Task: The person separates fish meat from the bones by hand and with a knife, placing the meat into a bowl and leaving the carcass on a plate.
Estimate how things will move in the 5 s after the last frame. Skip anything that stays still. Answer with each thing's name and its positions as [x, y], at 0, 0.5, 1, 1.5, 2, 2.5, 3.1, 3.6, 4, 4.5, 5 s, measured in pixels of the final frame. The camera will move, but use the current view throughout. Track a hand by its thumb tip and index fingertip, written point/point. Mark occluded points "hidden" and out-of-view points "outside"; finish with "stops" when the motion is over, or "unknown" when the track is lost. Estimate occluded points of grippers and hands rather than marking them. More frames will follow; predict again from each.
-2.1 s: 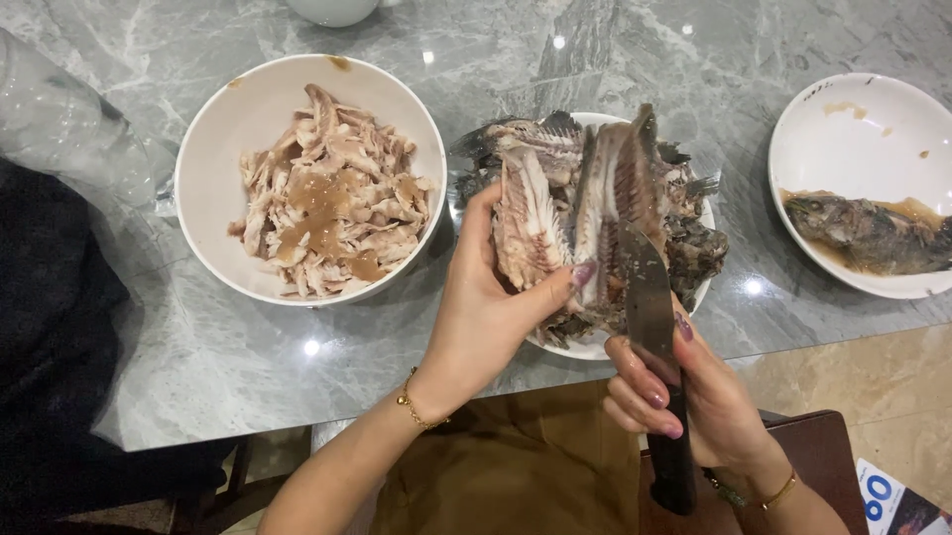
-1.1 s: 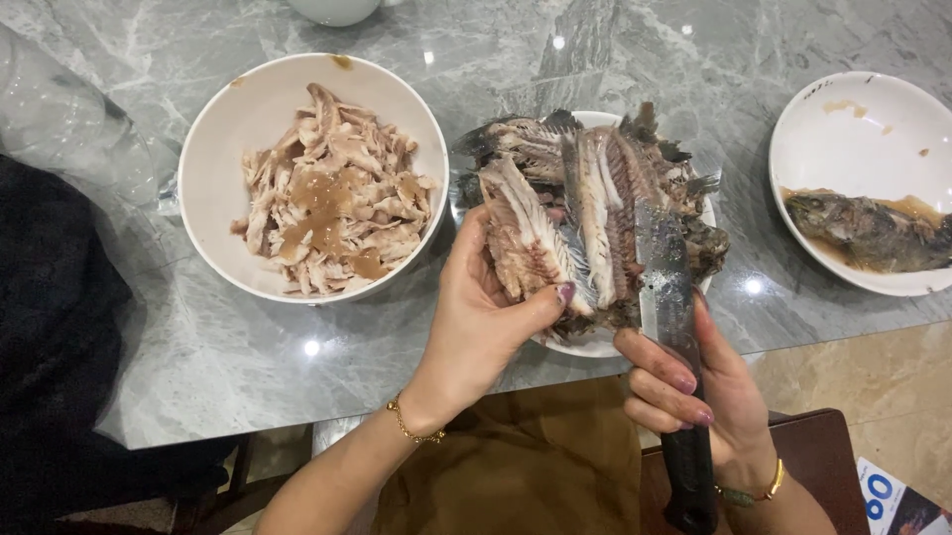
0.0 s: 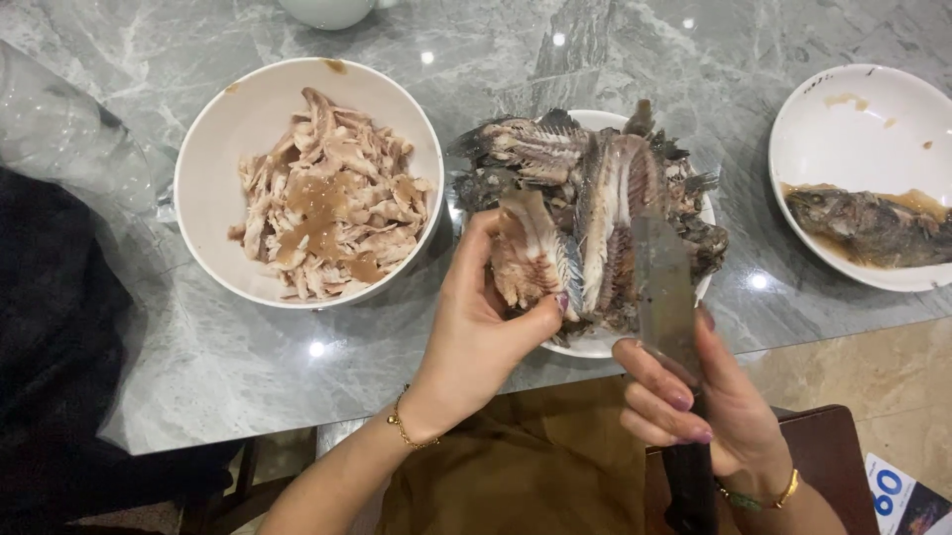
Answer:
black-handled kitchen knife: [677, 379] [710, 390] [656, 376] [651, 375] [657, 380] [658, 382] [716, 377] [717, 339] [729, 336] [729, 343] [700, 342]
fish fillet piece: [533, 256] [529, 247] [526, 257] [512, 338] [478, 316] [443, 260] [519, 230] [551, 226] [538, 218] [536, 229] [545, 232]
left hand: [556, 302]/[536, 217] [540, 286]/[524, 202] [541, 292]/[531, 226] [545, 325]/[520, 279] [505, 322]/[465, 269] [485, 266]/[441, 205] [548, 253]/[521, 176] [548, 255]/[523, 190] [536, 254]/[511, 188] [534, 265]/[523, 204] [541, 270]/[526, 203]
right hand: [701, 309]/[642, 333] [718, 328]/[699, 376] [658, 318]/[646, 362] [654, 315]/[645, 360] [660, 315]/[653, 372] [660, 314]/[656, 383] [731, 310]/[703, 345] [731, 274]/[665, 244] [740, 267]/[646, 242] [738, 288]/[688, 224] [702, 293]/[632, 246]

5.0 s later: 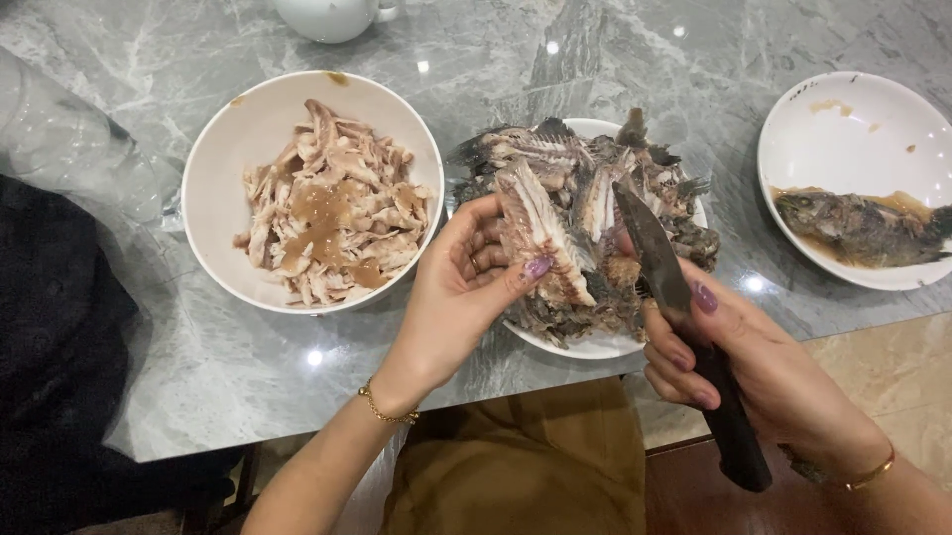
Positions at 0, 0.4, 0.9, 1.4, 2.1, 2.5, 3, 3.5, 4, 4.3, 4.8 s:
black-handled kitchen knife: [693, 337] [700, 334] [720, 383] [696, 354] [702, 345] [681, 351] [675, 373] [598, 371] [603, 378] [575, 366] [586, 367]
fish fillet piece: [541, 233] [540, 238] [502, 255] [494, 257] [484, 275] [470, 290] [423, 314] [381, 344] [380, 341] [390, 341] [425, 350]
left hand: [538, 270]/[522, 205] [537, 274]/[519, 212] [499, 288]/[474, 226] [496, 290]/[473, 234] [486, 311]/[450, 252] [469, 324]/[433, 265] [429, 345]/[388, 290] [391, 370]/[347, 314] [387, 369]/[349, 312] [397, 370]/[359, 314] [425, 378]/[392, 322]
right hand: [694, 289]/[626, 246] [704, 272]/[623, 249] [661, 336]/[648, 253] [651, 363]/[712, 256] [658, 339]/[711, 274] [642, 354]/[684, 317] [655, 387]/[684, 351] [554, 388]/[593, 352] [597, 412]/[580, 383] [559, 369]/[573, 360] [595, 346]/[585, 343]

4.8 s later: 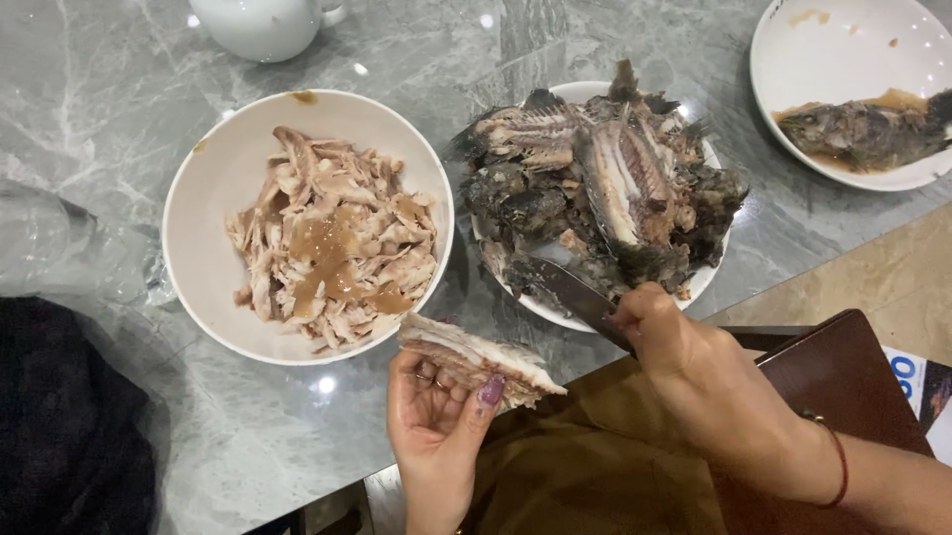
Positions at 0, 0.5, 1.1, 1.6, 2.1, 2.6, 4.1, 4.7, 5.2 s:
black-handled kitchen knife: [647, 342] [702, 359] [739, 313] [718, 309] [730, 303] [717, 309] [697, 323] [687, 328] [672, 342]
fish fillet piece: [479, 361] [486, 352] [497, 348] [489, 341] [489, 338] [496, 337] [473, 340] [473, 345] [455, 362]
left hand: [487, 389]/[438, 341] [494, 380]/[449, 333] [505, 377]/[459, 322] [498, 373]/[451, 325] [496, 373]/[446, 322] [507, 371]/[458, 320] [483, 367]/[438, 321] [482, 370]/[435, 327] [470, 387]/[422, 345]
right hand: [653, 319]/[638, 317] [712, 338]/[713, 324] [725, 324]/[713, 267] [706, 322]/[687, 312] [713, 312]/[694, 292] [668, 338]/[721, 291] [691, 333]/[678, 305] [682, 335]/[621, 291] [655, 378]/[595, 258]

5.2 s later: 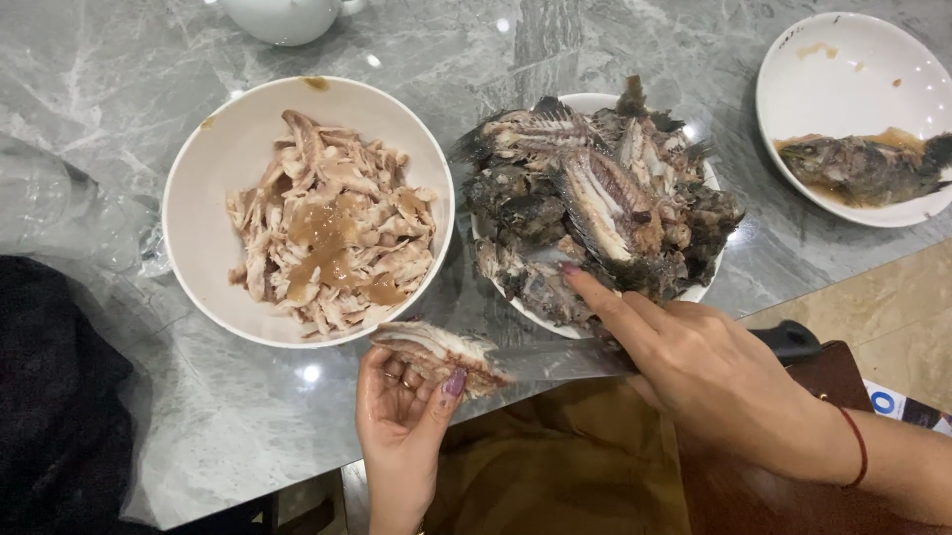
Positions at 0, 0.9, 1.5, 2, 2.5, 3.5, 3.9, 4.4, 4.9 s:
black-handled kitchen knife: [654, 354] [675, 352] [700, 362] [582, 392] [578, 394] [519, 381] [489, 378] [473, 362] [499, 356]
fish fillet piece: [439, 357] [424, 376] [370, 366] [426, 340] [452, 344] [391, 346] [366, 349] [377, 355] [392, 359]
left hand: [451, 382]/[406, 337] [438, 402]/[388, 352] [392, 393]/[330, 346] [447, 380]/[396, 329] [461, 381]/[410, 324] [423, 386]/[375, 343] [404, 387]/[348, 348] [387, 387]/[328, 344] [396, 392]/[341, 343]
right hand: [635, 388]/[585, 264] [657, 370]/[618, 287] [657, 390]/[676, 297] [553, 414]/[513, 331] [545, 413]/[501, 329] [488, 403]/[449, 331] [453, 402]/[418, 335] [455, 378]/[410, 333] [463, 356]/[423, 305]

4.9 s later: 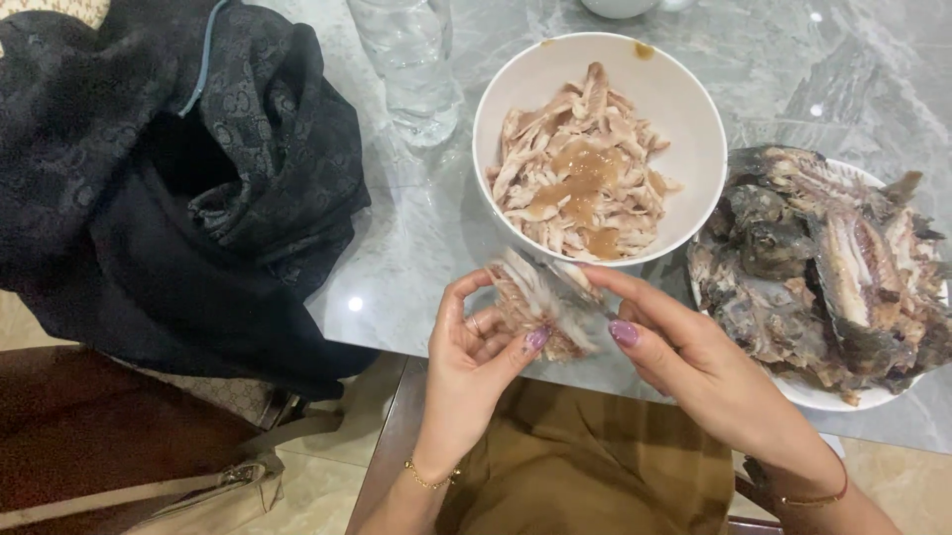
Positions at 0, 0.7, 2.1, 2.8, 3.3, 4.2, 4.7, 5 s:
black-handled kitchen knife: [647, 349] [663, 319] [646, 361] [631, 365] [631, 370] [625, 372] [626, 376] [616, 392]
fish fillet piece: [538, 308] [533, 319] [547, 343] [547, 347] [541, 353] [520, 358] stops
left hand: [534, 336]/[497, 274] [530, 353]/[501, 292] [538, 371]/[540, 320] [539, 382]/[544, 328] [531, 383]/[537, 330] [535, 346]/[537, 335] stops
right hand: [618, 333]/[588, 276] [635, 303]/[627, 233] [614, 356]/[580, 302] [588, 391]/[557, 307] [602, 356]/[560, 308] [613, 331]/[559, 334] [617, 331]/[572, 350] [600, 380]/[560, 333]

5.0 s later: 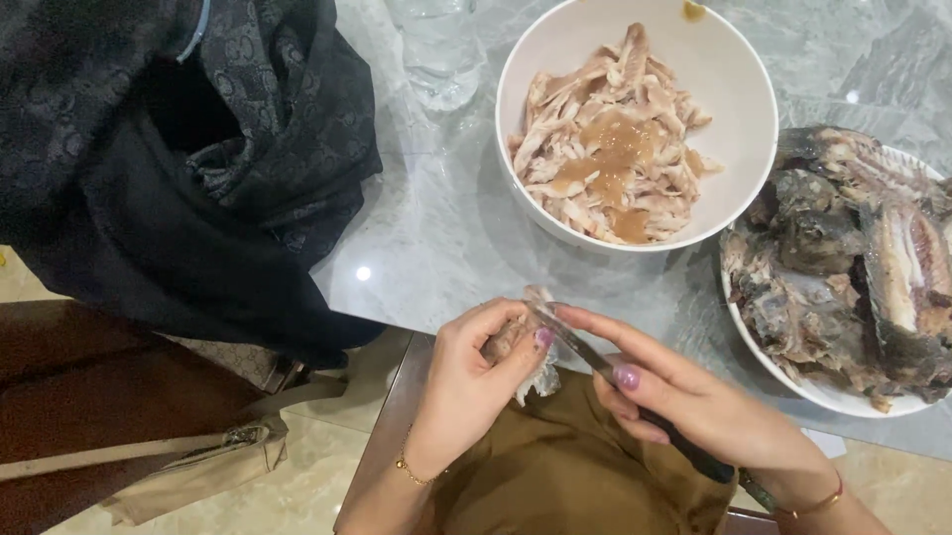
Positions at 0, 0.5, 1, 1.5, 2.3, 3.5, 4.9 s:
black-handled kitchen knife: [628, 389] [631, 377] [638, 373] [649, 369] [673, 368] [736, 419] [871, 464]
fish fillet piece: [525, 348] [527, 353] [523, 353] [516, 351] [506, 354] [583, 392] [750, 344]
thin pale strip of fish: hidden hidden hidden [563, 306] [584, 299] [658, 322] [838, 361]
left hand: [544, 337]/[541, 328] [533, 342]/[535, 327] [538, 338]/[542, 327] [531, 338]/[539, 327] [521, 339]/[528, 335] [589, 375]/[609, 347] [773, 348]/[786, 320]
right hand: [613, 377]/[571, 322] [598, 383]/[562, 317] [633, 334]/[576, 327] [646, 322]/[585, 317] [668, 315]/[668, 373] [762, 368]/[701, 381] [935, 459]/[823, 394]

